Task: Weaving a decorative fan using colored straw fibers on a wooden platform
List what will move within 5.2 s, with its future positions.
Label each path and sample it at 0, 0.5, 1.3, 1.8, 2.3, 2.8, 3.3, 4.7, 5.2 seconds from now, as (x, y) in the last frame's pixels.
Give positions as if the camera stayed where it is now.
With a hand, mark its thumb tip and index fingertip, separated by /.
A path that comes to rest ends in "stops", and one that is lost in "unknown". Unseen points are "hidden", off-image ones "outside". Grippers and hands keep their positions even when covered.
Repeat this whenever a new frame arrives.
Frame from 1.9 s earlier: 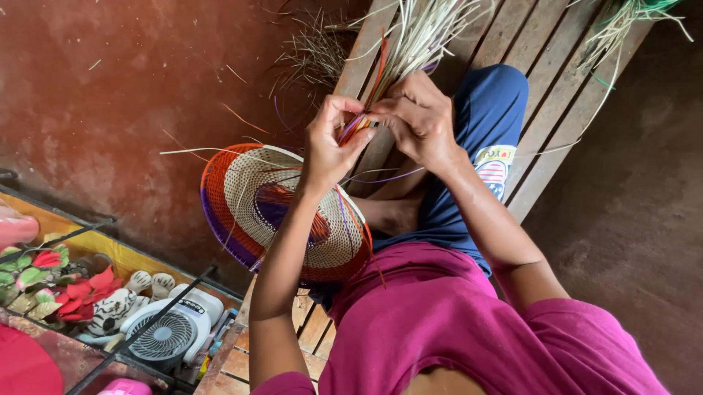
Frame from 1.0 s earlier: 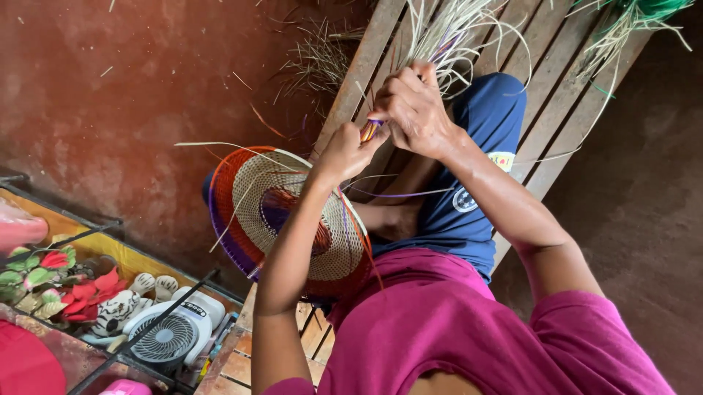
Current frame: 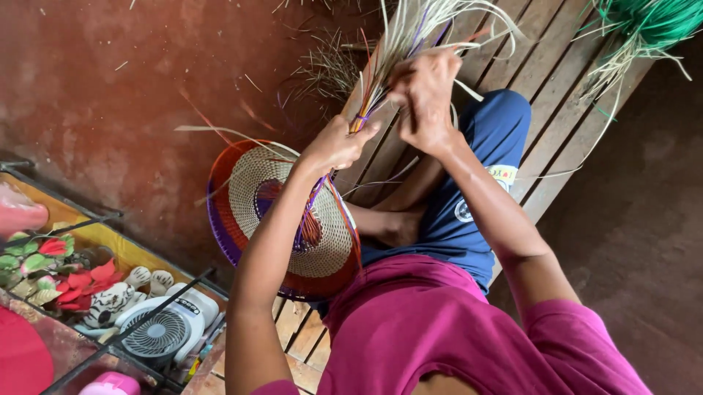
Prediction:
woven orange, white and purple straw fan: (286, 217) (287, 216) (249, 250) (248, 251) (253, 253) (252, 258) (252, 263) (235, 253) (234, 250)
left hand: (378, 126)/(367, 111) (376, 130)/(364, 142) (380, 163)/(366, 163) (360, 149)/(356, 168) (357, 137)/(359, 159) (358, 123)/(361, 145) (349, 119)/(343, 143) (385, 173)/(378, 173) (376, 171)/(365, 175)
right hand: (404, 83)/(400, 97) (358, 129)/(353, 109) (412, 80)/(399, 136) (638, 50)/(590, 52) (395, 150)/(388, 141) (426, 126)/(411, 131) (573, 120)/(551, 125) (400, 160)/(418, 160) (465, 67)/(466, 74)

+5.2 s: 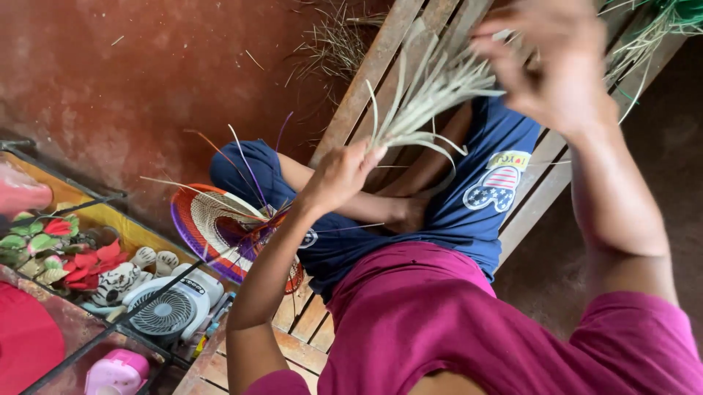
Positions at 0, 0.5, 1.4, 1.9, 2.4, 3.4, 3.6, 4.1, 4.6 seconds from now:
left hand: (382, 155)/(370, 160) (369, 132)/(364, 151) (368, 130)/(364, 139) (378, 136)/(386, 125) (364, 128)/(358, 136) (362, 103)/(359, 97) (387, 116)/(372, 115) (374, 143)/(352, 138) (411, 174)/(403, 174)
right hand: (483, 43)/(484, 52) (409, 127)/(414, 120) (403, 162)/(406, 167) (482, 109)/(475, 104) (448, 207)/(453, 204) (400, 209)/(391, 215) (358, 224)/(376, 227) (416, 144)/(431, 146) (368, 163)/(385, 160)

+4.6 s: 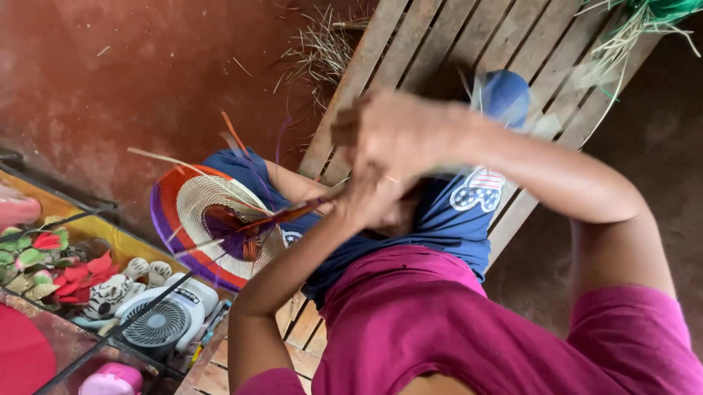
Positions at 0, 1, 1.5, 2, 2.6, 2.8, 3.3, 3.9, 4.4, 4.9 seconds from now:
woven orange, white and purple straw fan: (226, 226) (238, 237) (236, 239) (233, 227) (238, 230) (237, 227) (245, 232) stops
left hand: (399, 173)/(392, 173) (351, 115)/(369, 112) (349, 110)/(364, 108) (385, 148)/(376, 166) (359, 133)/(363, 125) (396, 161)/(391, 156) (358, 113)/(368, 88) (360, 111)/(364, 93) (360, 112)/(361, 98) (366, 115)/(368, 106)
right hand: (354, 163)/(371, 159) (384, 179)/(397, 189) (397, 174)/(409, 181) (355, 198)/(370, 191) (382, 177)/(385, 183) (377, 183)/(392, 171) (384, 148)/(380, 155) (377, 124)/(380, 115) (366, 123)/(366, 131) (373, 108)/(386, 99)

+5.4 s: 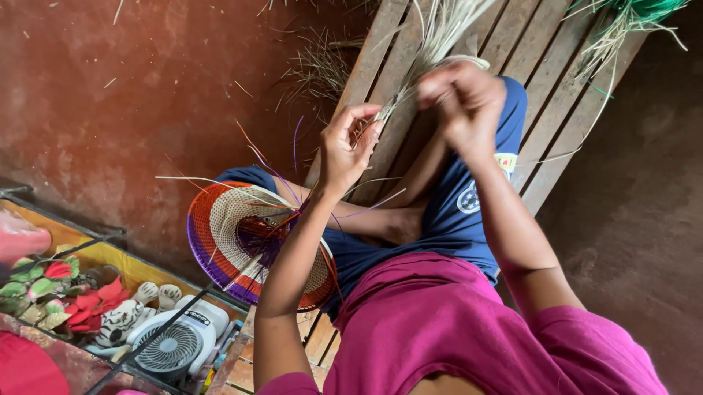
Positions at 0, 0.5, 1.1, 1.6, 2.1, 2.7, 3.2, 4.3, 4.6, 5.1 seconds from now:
woven orange, white and purple straw fan: (261, 241) (294, 225) (398, 176) (387, 143) (390, 140) (385, 141) (377, 144) (364, 145) stops
left hand: (378, 123)/(378, 112) (444, 25)/(454, 7) outside (403, 91)/(408, 60) (386, 92)/(389, 53) (382, 96)/(383, 53) (376, 99)/(377, 60) (345, 92)/(354, 82) (338, 97)/(352, 85) (342, 98)/(353, 86)
right hand: (422, 81)/(421, 94) (387, 136)/(380, 119) (402, 129)/(401, 122) (401, 105)/(412, 81) (399, 133)/(387, 130) (430, 86)/(405, 79) (386, 105)/(399, 105) (362, 117)/(377, 123) (365, 116)/(382, 124) (378, 126)/(382, 122)

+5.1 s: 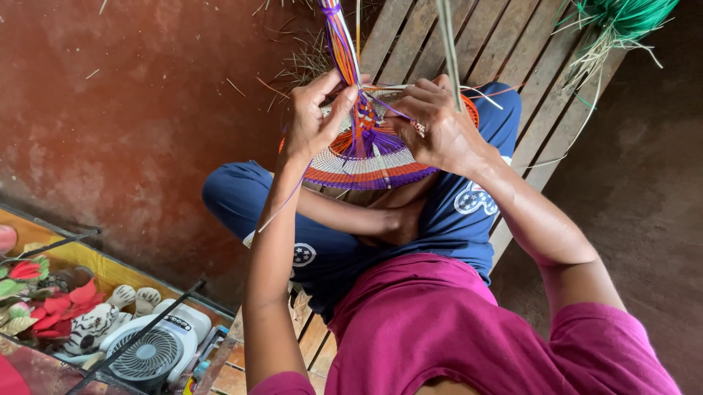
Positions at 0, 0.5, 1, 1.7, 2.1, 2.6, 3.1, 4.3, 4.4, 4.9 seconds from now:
woven orange, white and purple straw fan: (373, 137) (376, 136) (376, 135) (384, 142) (382, 140) (382, 155) (371, 145) (369, 146) (368, 145) (374, 132)
left hand: (355, 91)/(366, 82) (354, 94)/(359, 81) (356, 94)/(356, 91) (348, 101)/(352, 90) (350, 107)/(343, 78) (345, 102)/(346, 81) (344, 107)/(332, 72) (349, 124)/(357, 96) (355, 124)/(360, 96) (352, 108)/(354, 89)
right hand: (387, 123)/(391, 119) (393, 97)/(390, 118) (386, 110)/(397, 85) (387, 82)/(361, 97) (364, 112)/(362, 112) (366, 125)/(356, 120) (358, 123)/(359, 116) (364, 127)/(369, 123) (364, 122)/(368, 125) (378, 104)/(353, 104)

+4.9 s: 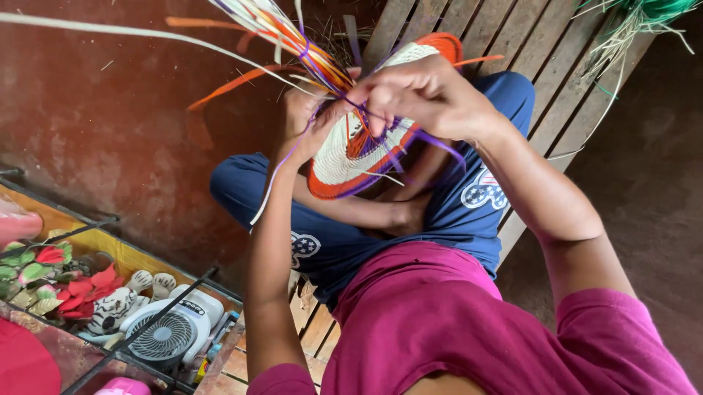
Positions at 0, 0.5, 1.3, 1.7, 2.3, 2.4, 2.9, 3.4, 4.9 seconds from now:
woven orange, white and purple straw fan: (376, 126) (381, 130) (383, 133) (385, 129) (390, 127) (390, 130) (389, 127) (391, 127) (381, 143)
left hand: (354, 102)/(356, 82) (353, 97)/(347, 44) (359, 90)/(326, 26) (359, 91)/(328, 26) (375, 89)/(340, 26) (372, 89)/(337, 26) (366, 84)/(332, 24) (372, 86)/(345, 34) (342, 104)/(335, 65)
right hand: (377, 99)/(353, 98) (371, 100)/(359, 80) (364, 85)/(368, 86) (372, 78)/(356, 69) (374, 73)/(380, 76) (378, 69)/(380, 71) (371, 116)/(380, 101) (394, 91)/(392, 73) (362, 111)/(368, 105)

